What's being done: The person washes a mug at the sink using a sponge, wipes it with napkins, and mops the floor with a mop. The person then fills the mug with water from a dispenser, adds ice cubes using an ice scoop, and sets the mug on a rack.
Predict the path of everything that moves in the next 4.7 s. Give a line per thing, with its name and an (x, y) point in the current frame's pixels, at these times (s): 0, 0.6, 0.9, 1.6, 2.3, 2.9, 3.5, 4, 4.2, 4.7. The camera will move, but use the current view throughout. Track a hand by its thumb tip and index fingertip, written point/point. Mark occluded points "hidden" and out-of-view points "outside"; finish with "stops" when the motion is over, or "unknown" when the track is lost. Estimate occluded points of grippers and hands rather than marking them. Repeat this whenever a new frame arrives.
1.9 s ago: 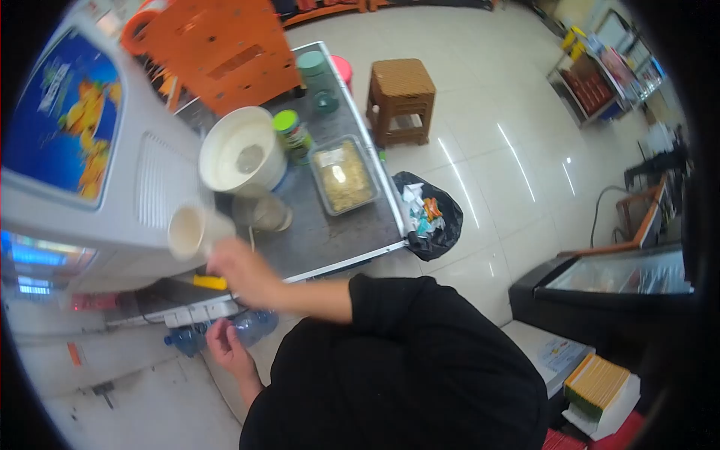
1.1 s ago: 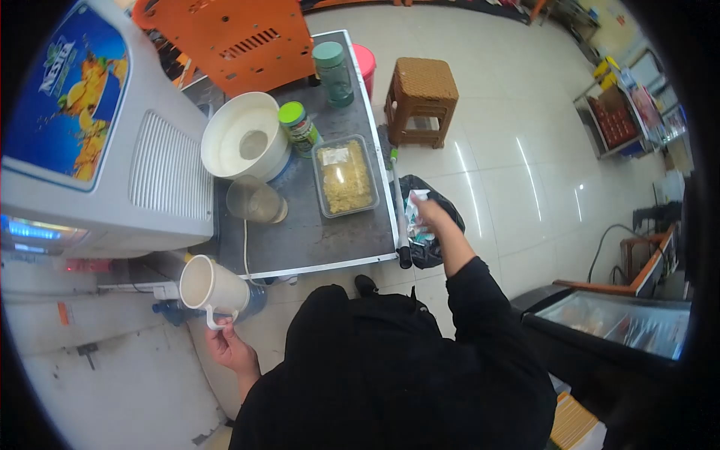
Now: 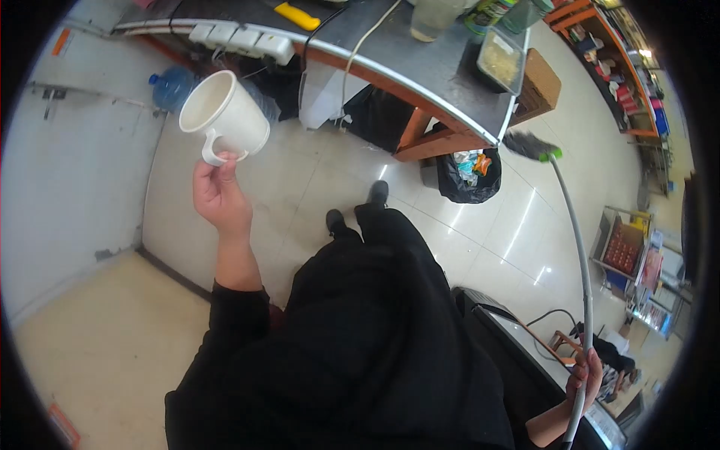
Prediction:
white mug: (225, 115) (231, 263) (266, 310) (269, 361) (271, 371) (280, 413) (236, 397) (198, 380) (192, 379) (214, 391)
mop with gray handle and green head clip: (581, 253) (508, 287) (467, 281) (421, 232) (424, 235) (277, 239) (289, 288) (228, 215) (251, 234) (212, 181)
left hand: (227, 162)/(222, 156) (253, 292)/(247, 288) (287, 338)/(280, 334) (294, 381)/(288, 381) (300, 391)/(293, 391) (312, 427)/(307, 428) (264, 408)/(259, 408) (222, 395)/(217, 394) (217, 392)/(214, 391) (237, 399)/(235, 399)
right hand: (596, 349)/(587, 338) (562, 318)/(548, 319) (536, 317)/(519, 312) (517, 266)/(512, 254) (531, 250)/(521, 240) (332, 240)/(326, 232) (353, 293)/(359, 296) (295, 226)/(299, 229) (320, 258)/(321, 251) (272, 180)/(265, 174)

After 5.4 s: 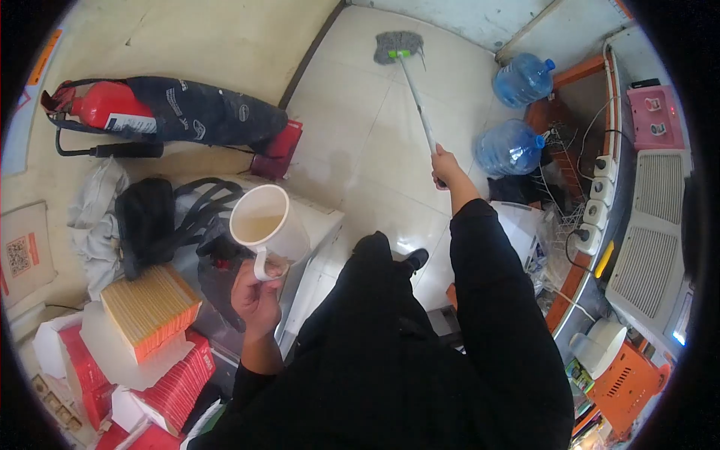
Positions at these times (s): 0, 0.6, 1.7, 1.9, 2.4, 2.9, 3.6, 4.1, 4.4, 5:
white mug: (269, 225) (244, 216) (398, 404) (389, 414) (326, 397) (251, 376) (253, 365) (438, 401) (522, 377) (630, 198)
mop with gray handle and green head clip: (417, 103) (403, 255) (460, 330) (469, 265) (426, 337) (376, 252) (440, 319) (447, 252) (512, 242) (585, 225)
left hand: (276, 279)/(273, 273) (251, 266)/(247, 262) (385, 423)/(382, 420) (376, 433)/(372, 430) (318, 420)/(313, 414) (251, 402)/(247, 395) (257, 394)/(253, 388) (416, 428)/(410, 423) (493, 407)/(491, 401) (620, 221)/(622, 213)
right hand: (433, 158)/(434, 149) (436, 379)/(437, 366) (465, 420)/(465, 413) (472, 350)/(475, 340) (440, 429)/(446, 419) (400, 339)/(406, 327) (490, 399)/(493, 391) (521, 304)/(524, 289) (586, 292)/(590, 284) (640, 248)/(650, 243)

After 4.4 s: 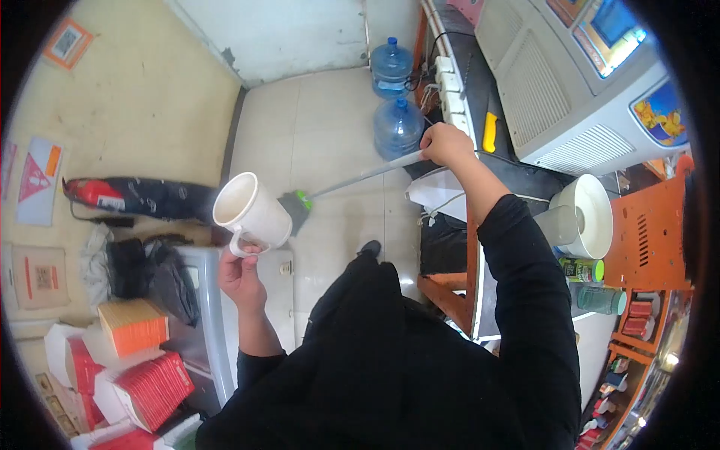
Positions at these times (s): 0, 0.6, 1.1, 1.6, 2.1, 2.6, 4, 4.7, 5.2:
white mug: (251, 211) (391, 52) (468, 2) stops
mop with gray handle and green head clip: (360, 178) (436, 113) (455, 102) stops
left hand: (252, 256)/(248, 250) (394, 74)/(392, 68) (462, 8)/(462, 4) (466, 4)/(467, 2) (474, 12)/(474, 10) stops
right hand: (428, 153)/(429, 145) (483, 77)/(493, 63) (503, 98)/(512, 79) (525, 174)/(538, 156) (527, 185)/(541, 165) (524, 187)/(539, 171) (526, 188)/(540, 172) stops

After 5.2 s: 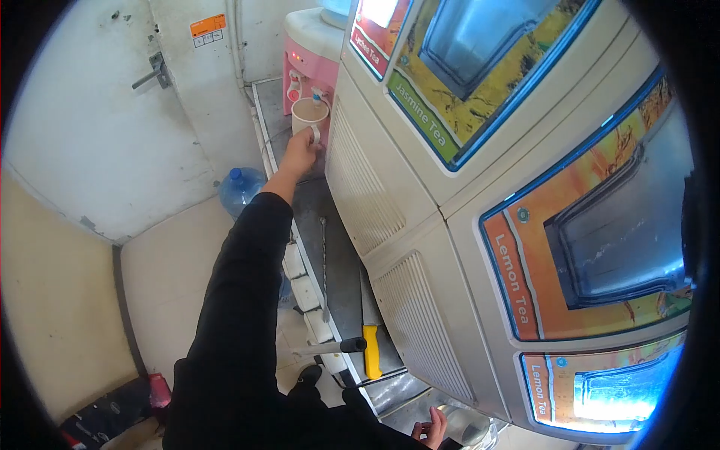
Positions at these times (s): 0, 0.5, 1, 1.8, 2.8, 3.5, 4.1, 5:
white mug: (311, 117) (307, 117) (309, 118) (312, 120) (312, 122) (296, 133) (284, 400) hidden
left hand: (317, 147)/(314, 139) (316, 145)/(308, 142) (320, 146)/(311, 143) (323, 151)/(314, 147) (320, 150)/(315, 146) (303, 161)/(297, 147) (252, 423)/(238, 415) unknown
right hand: (421, 425)/(434, 409) (414, 429)/(432, 411) (412, 431)/(433, 414) (414, 428)/(435, 412) (417, 432)/(435, 417) (418, 444)/(431, 431) outside unknown

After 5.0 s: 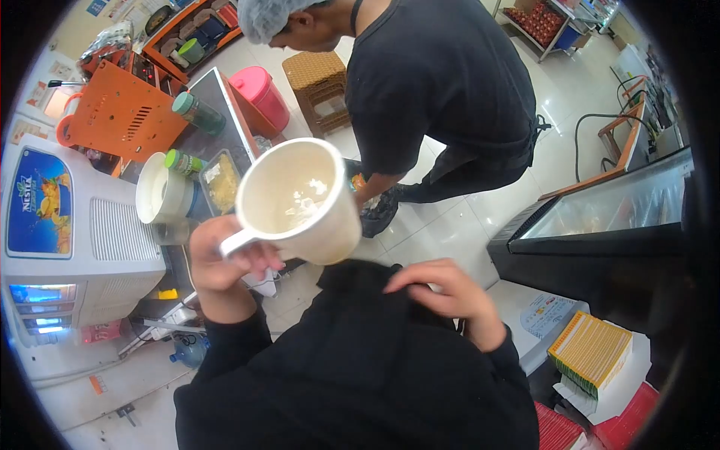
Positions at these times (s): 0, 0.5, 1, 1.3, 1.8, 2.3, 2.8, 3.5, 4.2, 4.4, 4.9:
white mug: (299, 202) (484, 149) (477, 78) (418, 15) outside outside outside (250, 1) (217, 32) stops
round pink bucket lid: (250, 84) (250, 84) (250, 84) (250, 84) (250, 84) (250, 84) (250, 84) (250, 84) (240, 89) (245, 93) (222, 93)
left hand: (251, 261)/(243, 261) (448, 177)/(444, 183) (472, 104)/(468, 103) (417, 31)/(414, 27) outside outside outside outside (223, 20)/(226, 24) stops
right hand: (413, 294)/(395, 287) (644, 339)/(635, 352) (525, 103)/(515, 102) (516, 159)/(516, 159) (519, 108)/(518, 106) outside (392, 1)/(389, 4) (252, 27)/(250, 31) (231, 75)/(228, 85) (239, 80)/(239, 89) (219, 82)/(213, 89)

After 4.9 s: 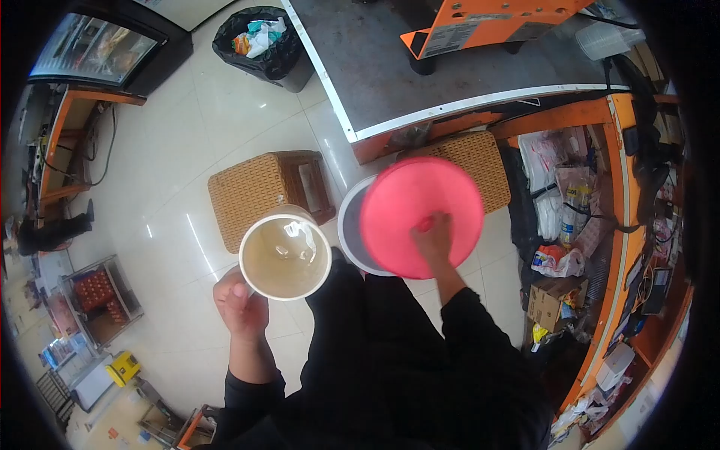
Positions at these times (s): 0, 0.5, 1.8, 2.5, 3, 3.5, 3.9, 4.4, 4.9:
white mug: (285, 254) (295, 245) (300, 236) (283, 256) (279, 252) (271, 263) (294, 241) (354, 232) (358, 235)
round pink bucket lid: (422, 217) (472, 179) stops
metal ice scoop: hidden (370, 199) (352, 211) (354, 209) (352, 215) (357, 229) (336, 231) (288, 251) (306, 239)
scoopful of ice cubes: hidden hidden hidden hidden hidden (376, 239) (398, 227) (390, 229) hidden
left hand: (234, 290)/(261, 275) (257, 268)/(276, 258) (277, 254)/(287, 245) (261, 272)/(263, 261) (263, 272)/(264, 259) (256, 291)/(257, 271) (275, 265)/(285, 264) (351, 250)/(350, 258) (339, 249)/(335, 260)
right hand: (417, 230)/(432, 216) (475, 169)/(491, 173) (383, 215)/(381, 220) (391, 212)/(393, 208) (376, 221)/(374, 215) (383, 235)/(378, 230) (406, 226)/(401, 223) (414, 225)/(410, 224) (405, 223)/(404, 211)

